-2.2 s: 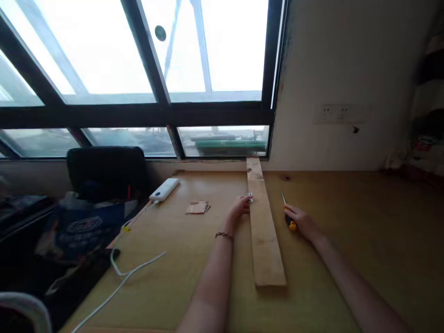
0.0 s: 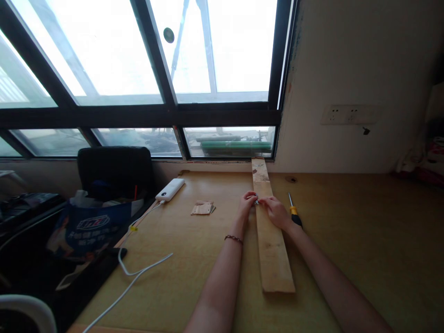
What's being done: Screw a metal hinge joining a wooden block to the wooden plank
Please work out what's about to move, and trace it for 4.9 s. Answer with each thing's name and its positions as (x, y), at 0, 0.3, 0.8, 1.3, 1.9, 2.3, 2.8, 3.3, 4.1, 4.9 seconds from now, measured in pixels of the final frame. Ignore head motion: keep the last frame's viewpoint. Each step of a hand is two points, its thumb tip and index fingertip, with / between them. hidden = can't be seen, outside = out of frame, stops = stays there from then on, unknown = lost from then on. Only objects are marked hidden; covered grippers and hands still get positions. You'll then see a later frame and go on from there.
left hand: (258, 198)/(256, 195) (258, 198)/(256, 195) (246, 192)/(244, 191) (257, 203)/(256, 198) (259, 204)/(257, 202) (259, 204)/(257, 202) (250, 193)/(249, 194) (246, 196)/(246, 196) (220, 209)/(223, 208) (215, 208)/(202, 203)

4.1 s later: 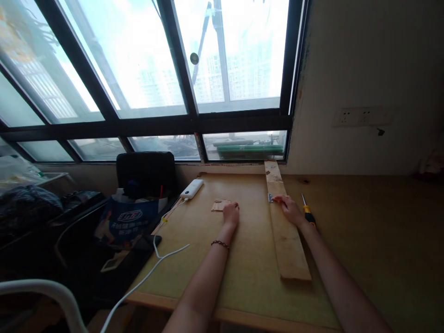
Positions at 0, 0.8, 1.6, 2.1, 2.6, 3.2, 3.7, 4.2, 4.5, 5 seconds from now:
small metal hinge: (271, 198) (270, 198) (270, 198) (268, 196) (264, 198) (253, 208) (273, 226) stops
left hand: (238, 206)/(239, 206) (233, 205)/(221, 201) (258, 207)/(257, 198) (261, 205)/(266, 199) (261, 206)/(263, 200) (252, 212)/(249, 211) (274, 232)/(274, 228) (272, 233)/(272, 224) (270, 231)/(271, 224) (269, 231)/(268, 223)
right hand: (282, 203)/(274, 200) (281, 203)/(274, 200) (281, 203)/(274, 199) (281, 205)/(269, 201) (281, 206)/(270, 201) (286, 218)/(276, 213) (277, 223)/(278, 222) (275, 224)/(277, 223) stops

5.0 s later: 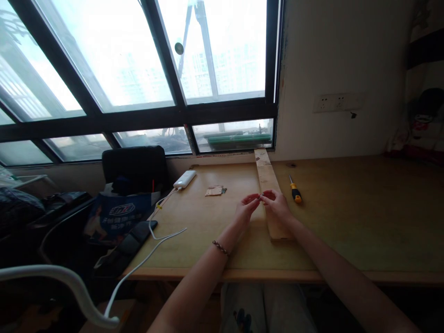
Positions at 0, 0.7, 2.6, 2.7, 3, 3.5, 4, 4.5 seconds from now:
small metal hinge: (260, 196) (262, 197) (218, 185) (217, 185) (214, 187) (215, 189) (217, 189) hidden
right hand: (261, 196)/(263, 194) (261, 196)/(262, 193) (266, 191)/(266, 190) (267, 191)/(267, 190) (267, 190)/(268, 190) (267, 191)/(267, 190) (268, 192)/(267, 191) (274, 192)/(279, 187)

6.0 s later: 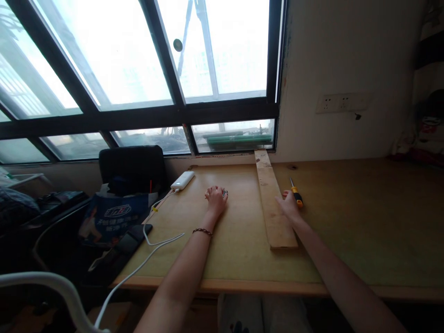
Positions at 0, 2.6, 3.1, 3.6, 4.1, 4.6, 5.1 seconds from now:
yellow and black screwdriver: (296, 195) (296, 195) (296, 195) (294, 190) (296, 193) (262, 196) (255, 199)
long wooden plank: (271, 198) hidden (186, 196) (184, 197) stops
right hand: (276, 197)/(282, 191) (273, 192)/(277, 191) (274, 191)/(277, 191) (283, 194)/(287, 190) (295, 198)/(299, 195) (263, 203)/(269, 194) (253, 214)/(259, 196)

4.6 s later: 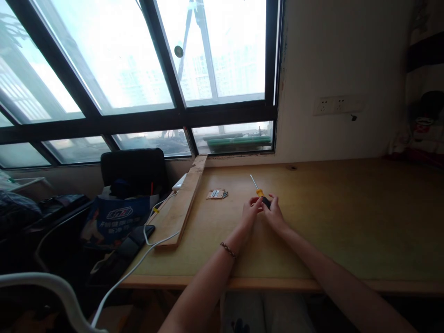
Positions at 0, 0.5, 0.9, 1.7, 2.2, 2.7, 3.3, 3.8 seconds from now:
yellow and black screwdriver: (262, 196) (255, 199) (240, 196) (229, 200) stops
left hand: (261, 198)/(262, 199) (261, 200)/(257, 200) (244, 198)/(242, 198) (233, 200)/(228, 200) (231, 201)/(226, 200) (232, 201)/(226, 199) (263, 201)/(263, 193) unknown
right hand: (263, 202)/(268, 194) (254, 213)/(259, 196) (256, 209)/(262, 194) (259, 207)/(264, 193) (259, 207)/(265, 194) (259, 207)/(265, 194) (265, 199)/(261, 196) (261, 204)/(257, 192)

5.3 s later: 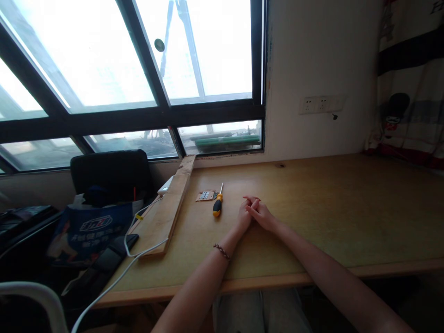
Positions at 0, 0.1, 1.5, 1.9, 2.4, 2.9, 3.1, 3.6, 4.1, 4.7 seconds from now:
yellow and black screwdriver: (219, 203) (219, 203) (219, 203) (219, 203) (219, 203) (219, 203) (219, 203) (219, 203) (218, 201) (253, 199)
left hand: (257, 201)/(259, 201) (256, 201)/(260, 201) (256, 200)/(262, 200) (256, 201)/(262, 199) (256, 201)/(262, 200) (256, 200)/(262, 200) (256, 202)/(261, 200) (238, 196)/(238, 194) (222, 201)/(213, 201) (251, 198)/(254, 203)
right hand: (247, 207)/(243, 197) (247, 207)/(244, 197) (248, 206)/(246, 199) (249, 205)/(246, 199) (248, 206)/(246, 199) (249, 206)/(246, 199) (249, 206)/(246, 200) (256, 198)/(254, 198) (258, 197)/(260, 204) (254, 197)/(252, 200)

